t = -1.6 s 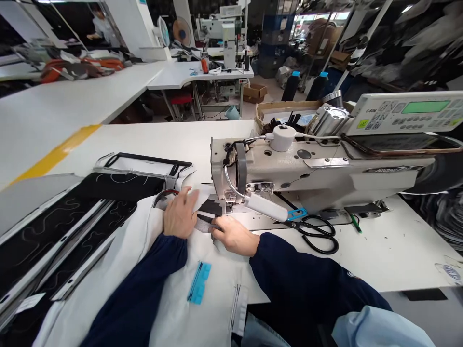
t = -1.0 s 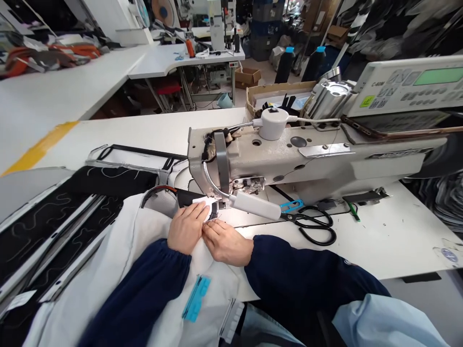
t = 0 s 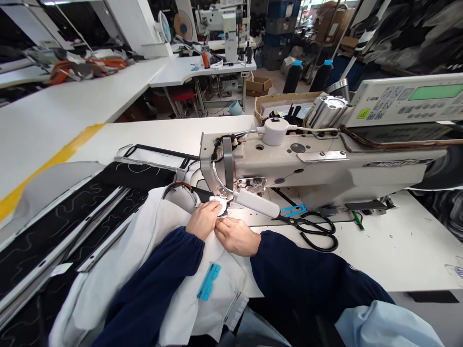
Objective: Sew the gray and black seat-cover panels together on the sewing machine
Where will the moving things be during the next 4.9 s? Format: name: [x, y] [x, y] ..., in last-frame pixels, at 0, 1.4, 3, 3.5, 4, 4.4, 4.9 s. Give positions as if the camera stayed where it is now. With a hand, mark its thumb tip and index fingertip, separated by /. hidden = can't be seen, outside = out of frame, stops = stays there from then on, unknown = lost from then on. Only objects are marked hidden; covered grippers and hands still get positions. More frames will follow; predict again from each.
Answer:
black and gray seat cover with white lining: [123, 236] [131, 229] [127, 234] [94, 269] [99, 272] [110, 243] [123, 230]
left hand: [215, 212]/[221, 210] [215, 213]/[223, 214] [220, 209]/[225, 210] [130, 235]/[130, 193] [162, 308]/[144, 267] [171, 290]/[169, 263] [217, 216]/[211, 209]
right hand: [217, 232]/[216, 231] [222, 231]/[220, 230] [224, 228]/[217, 224] outside outside [213, 240]/[205, 226] [217, 237]/[211, 231]

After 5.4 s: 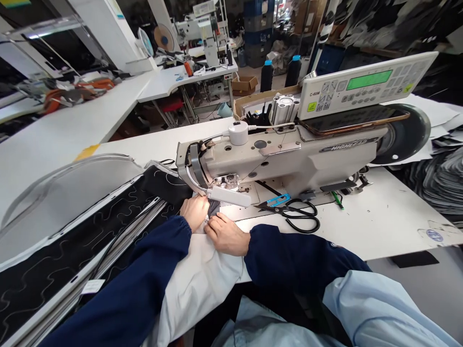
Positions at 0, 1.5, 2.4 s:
black and gray seat cover with white lining: [123, 241] [125, 230] [124, 229]
left hand: [204, 201]/[205, 206] [208, 215]/[214, 211] [214, 208]/[215, 213]

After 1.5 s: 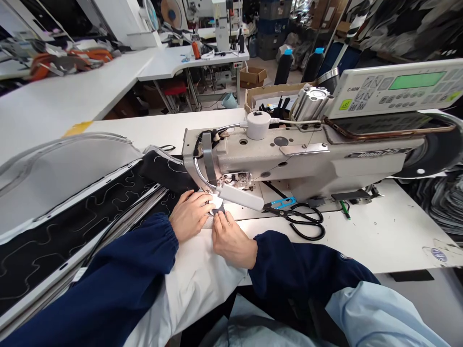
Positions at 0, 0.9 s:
left hand: [209, 212]/[215, 208] [216, 205]/[216, 210]

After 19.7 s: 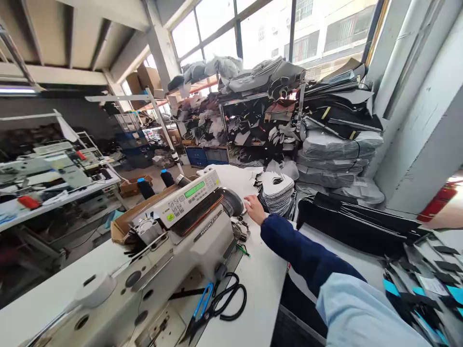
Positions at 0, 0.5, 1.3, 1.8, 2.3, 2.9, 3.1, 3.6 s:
right hand: [245, 204]/[242, 202] [232, 203]/[235, 200] unknown

